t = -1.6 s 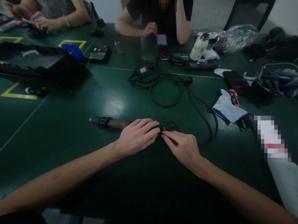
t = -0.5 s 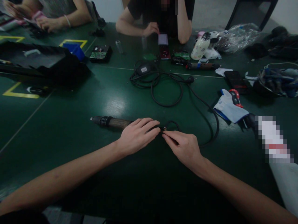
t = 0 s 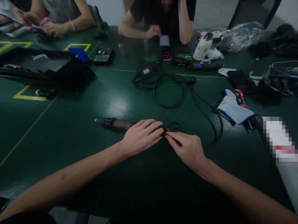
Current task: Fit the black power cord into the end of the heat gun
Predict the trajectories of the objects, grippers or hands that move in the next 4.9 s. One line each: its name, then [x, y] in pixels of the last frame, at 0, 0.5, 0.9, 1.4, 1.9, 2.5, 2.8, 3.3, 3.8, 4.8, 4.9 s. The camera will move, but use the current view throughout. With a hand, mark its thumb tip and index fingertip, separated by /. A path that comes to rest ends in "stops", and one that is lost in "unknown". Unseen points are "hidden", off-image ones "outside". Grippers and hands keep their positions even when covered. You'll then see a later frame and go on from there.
black and brown heat gun: [129, 126] [128, 126] [128, 126] [97, 111] [61, 114] [60, 115] [84, 122] [125, 125] [124, 124] [122, 120] [120, 118]
black power cord: [193, 90] [193, 90] [193, 90] [194, 91] [184, 89] [184, 89] [197, 88] stops
left hand: [160, 136]/[162, 130] [159, 136]/[164, 131] [161, 135]/[163, 131] [131, 101]/[131, 99] [94, 87]/[91, 89] [122, 100]/[118, 102] [157, 137]/[157, 136] [165, 158]/[166, 156] [156, 145]/[155, 143] [148, 144]/[150, 138] [145, 141]/[148, 134]
right hand: [168, 138]/[165, 134] [167, 139]/[164, 135] [167, 139]/[164, 133] [173, 136]/[168, 124] [173, 137]/[169, 125] [173, 137]/[166, 128] [176, 141]/[166, 135] [178, 141]/[169, 140] [167, 145]/[168, 142] [169, 146]/[165, 142] [170, 144]/[165, 141]

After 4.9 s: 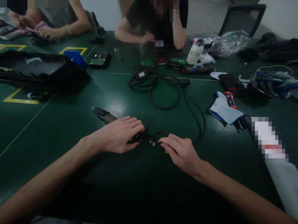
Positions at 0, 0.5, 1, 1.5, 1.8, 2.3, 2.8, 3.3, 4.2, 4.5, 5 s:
black and brown heat gun: [114, 120] [120, 124] [122, 128] [123, 127] stops
left hand: [139, 143]/[141, 135] [148, 139]/[150, 132] [152, 142]/[156, 132] [149, 140]/[155, 136] [151, 140]/[156, 135] [151, 141]/[156, 136] [152, 145]/[157, 143] [154, 140]/[158, 137] [153, 140]/[162, 135] stops
right hand: [162, 145]/[158, 142] [159, 145]/[153, 146] [160, 143]/[159, 141] [161, 141]/[162, 143] stops

